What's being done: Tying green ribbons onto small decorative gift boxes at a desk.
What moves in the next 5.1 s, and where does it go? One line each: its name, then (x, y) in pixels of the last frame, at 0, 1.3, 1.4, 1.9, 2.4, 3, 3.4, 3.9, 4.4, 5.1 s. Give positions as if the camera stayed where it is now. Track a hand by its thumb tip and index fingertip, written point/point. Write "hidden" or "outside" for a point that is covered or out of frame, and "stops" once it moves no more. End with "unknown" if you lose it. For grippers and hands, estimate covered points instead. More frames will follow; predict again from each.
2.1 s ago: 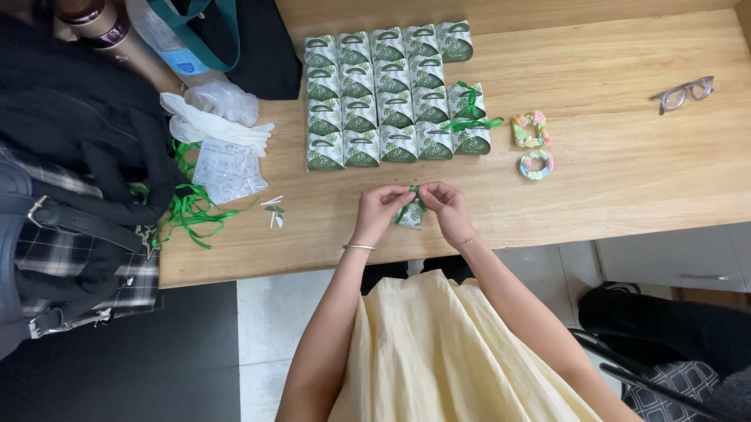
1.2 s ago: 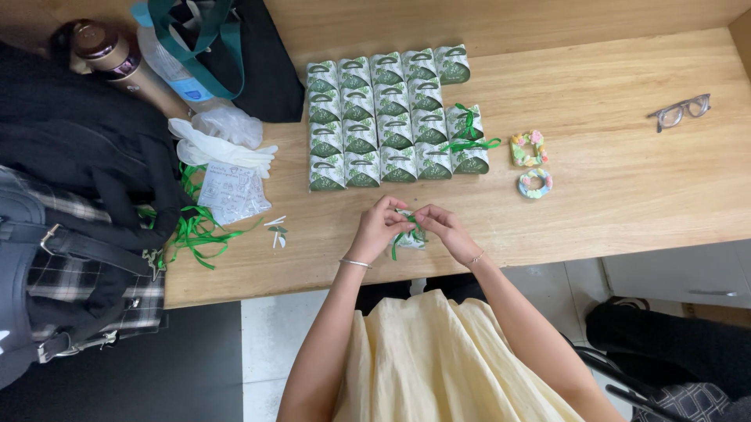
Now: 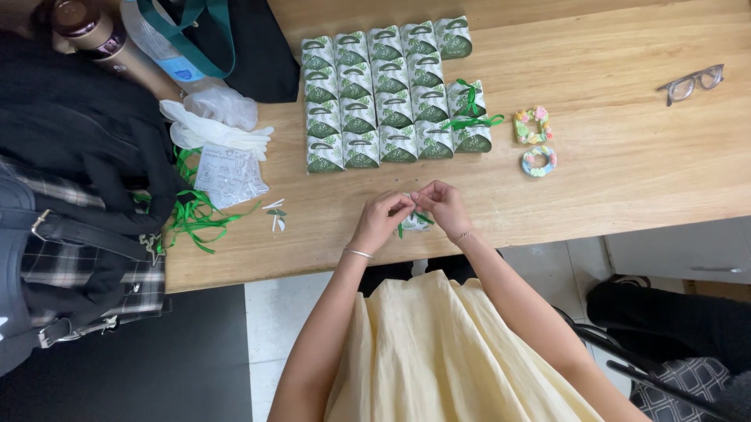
small green and white gift box: (414, 219) (407, 218) (408, 219) (412, 218) (415, 216) (414, 217) (416, 220) (414, 214) (413, 208) (408, 204)
left hand: (410, 209)/(409, 205) (409, 204)/(405, 200) (410, 205)/(406, 202) (412, 204)/(407, 203) (416, 211)/(415, 206) (414, 207)/(407, 198) (410, 207)/(408, 202) (409, 209)/(405, 209) (409, 212)/(406, 207) (422, 222)/(411, 213)
right hand: (415, 195)/(419, 197) (417, 191)/(418, 195) (415, 191)/(417, 197) (415, 192)/(416, 195) (416, 193)/(416, 196) (416, 198)/(416, 197) (422, 197)/(419, 202) (419, 205)/(419, 207) (417, 209)/(419, 214) (419, 207)/(418, 206)

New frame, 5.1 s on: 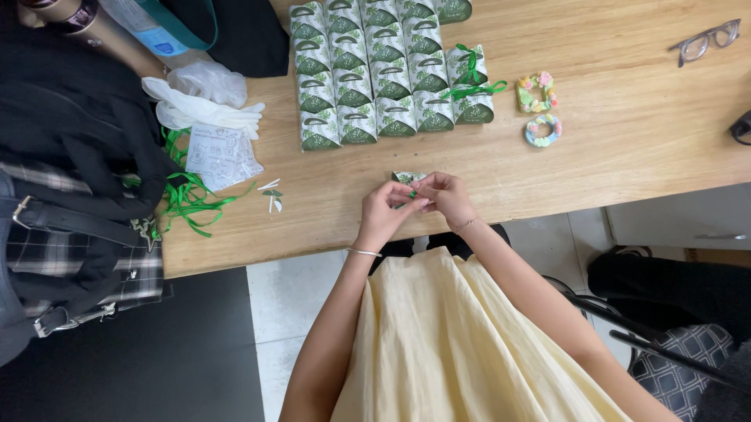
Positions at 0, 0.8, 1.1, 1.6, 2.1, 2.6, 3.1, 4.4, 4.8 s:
small green and white gift box: (407, 184) (406, 188) (404, 183) (404, 185) (406, 186) (411, 189) (418, 190) (421, 199) (422, 199)
green ribbon: (412, 195) (410, 188) (407, 190) (409, 192) (413, 188) (421, 181) (422, 171) stops
left hand: (422, 202)/(410, 193) (403, 191)/(399, 186) (417, 198)/(409, 190) (403, 193)/(407, 191) (419, 202)/(415, 202) (420, 204)/(416, 179) (417, 199)/(405, 159) (413, 181)/(418, 182) (417, 184)/(419, 177)
right hand: (419, 186)/(418, 186) (421, 184)/(419, 185) (421, 185)/(416, 183) (416, 199)/(412, 185) (420, 185)/(419, 188) (429, 170)/(425, 179) (456, 160)/(448, 169) (433, 178)/(424, 176) (436, 178)/(430, 170)

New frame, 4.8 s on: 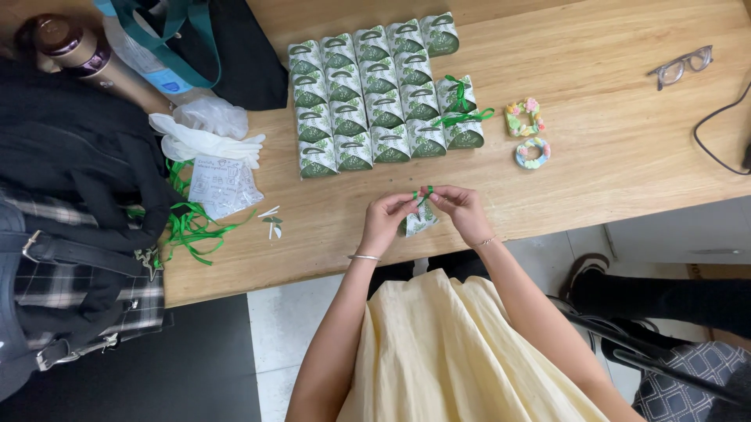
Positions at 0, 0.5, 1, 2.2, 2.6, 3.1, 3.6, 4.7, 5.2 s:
green ribbon: (422, 195) (421, 198) (419, 198) (422, 200) (422, 210) (423, 210) (429, 210) (417, 228) (417, 208)

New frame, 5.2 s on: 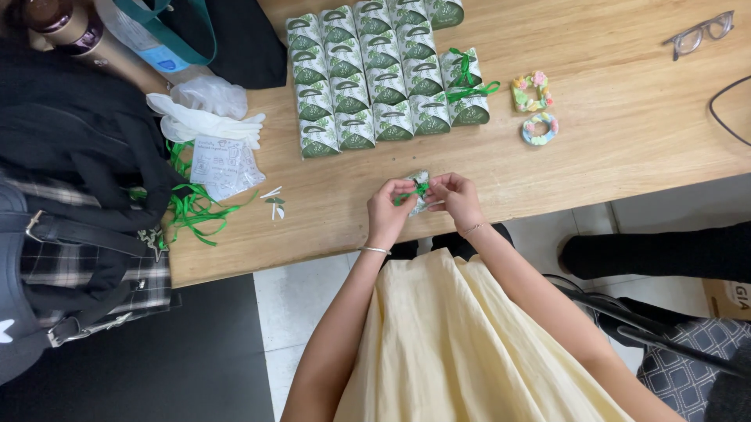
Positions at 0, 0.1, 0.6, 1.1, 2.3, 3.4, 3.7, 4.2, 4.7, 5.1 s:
small green and white gift box: (414, 192) (414, 193) (415, 193) (415, 195) (475, 18) (459, 48) stops
green ribbon: (419, 189) (419, 190) (415, 189) (414, 193) (474, 21) (465, 37) stops
small green and white gift box: (445, 12) (445, 12) (445, 12) (445, 12) (445, 12) (445, 12) (445, 12) (444, 5) (443, 107) (411, 212)
left hand: (416, 195)/(411, 184) (413, 195)/(408, 184) (400, 195)/(389, 176) (396, 202)/(387, 189) (387, 216)/(383, 219) (388, 214)/(384, 216) (386, 216)/(382, 219) (384, 217)/(379, 220) (339, 215)/(342, 219) (225, 239)/(212, 231)
right hand: (434, 182)/(432, 183) (435, 181)/(432, 182) (447, 175)/(445, 178) (452, 178)/(450, 181) (502, 13)/(507, 11) (477, 25)/(474, 23) (476, 26)/(473, 23) outside (469, 95)/(469, 87) (425, 207)/(422, 203)

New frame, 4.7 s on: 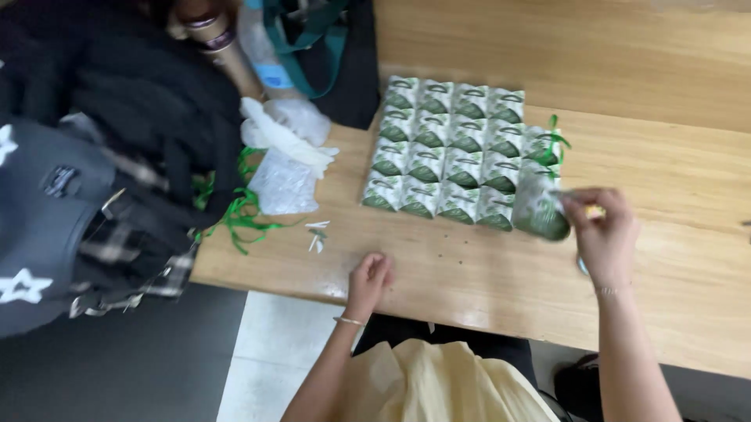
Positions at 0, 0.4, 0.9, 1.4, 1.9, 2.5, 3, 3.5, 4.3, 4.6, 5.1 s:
small green and white gift box: (541, 209) (465, 292) (464, 285) (464, 285) (464, 285) (464, 285) (468, 285) (467, 286) (469, 290) stops
green ribbon: hidden hidden (289, 231) (337, 238) (421, 306) (467, 348) (487, 320) (479, 319) (482, 321) (480, 326) (485, 314)
left hand: (387, 261)/(388, 265) (273, 243)/(265, 231) (294, 220)/(280, 228) (353, 248)/(352, 245) (470, 378)/(474, 370) (459, 341)/(456, 333) (462, 286)/(463, 273) (466, 289)/(464, 281) (467, 286)/(469, 280) stops
right hand: (568, 203)/(571, 196) (479, 290)/(477, 285) (488, 299)/(487, 282) (491, 308)/(488, 299) (469, 363)/(461, 344) (478, 346)/(481, 319) (489, 297)/(484, 297) (480, 282)/(484, 282) (478, 284)/(490, 277) stops

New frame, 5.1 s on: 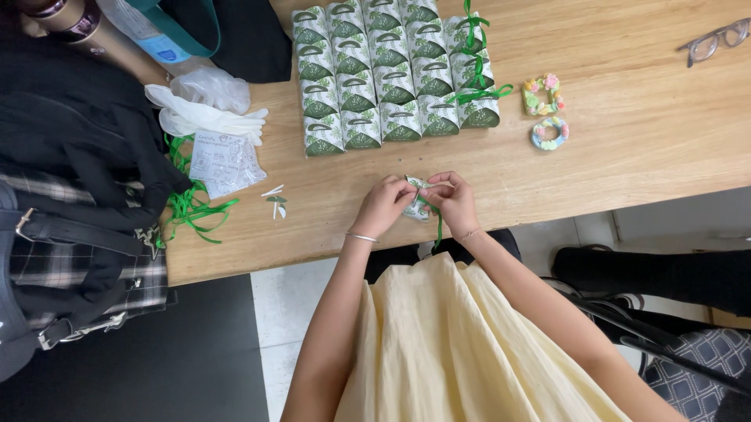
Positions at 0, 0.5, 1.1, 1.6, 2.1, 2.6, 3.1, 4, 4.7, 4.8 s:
green ribbon: (437, 216) (433, 212) (421, 191) (433, 187) (424, 162) (415, 157) (413, 170) (418, 159) (412, 183) (415, 181)
left hand: (415, 195)/(413, 192) (409, 194)/(403, 191) (377, 162)/(385, 164) (375, 136)/(398, 134) (406, 148)/(402, 131) (430, 129)/(423, 113) (440, 130)/(436, 114) (416, 166)/(415, 164) (411, 181)/(406, 180) (410, 179)/(403, 176)
right hand: (424, 190)/(430, 182) (426, 196)/(429, 180) (452, 203)/(443, 195) (454, 181)/(436, 167) (444, 144)/(436, 146) (421, 159)/(413, 156) (422, 156)/(420, 165) (422, 155)/(418, 148) (424, 183)/(415, 172) (422, 182)/(417, 171)

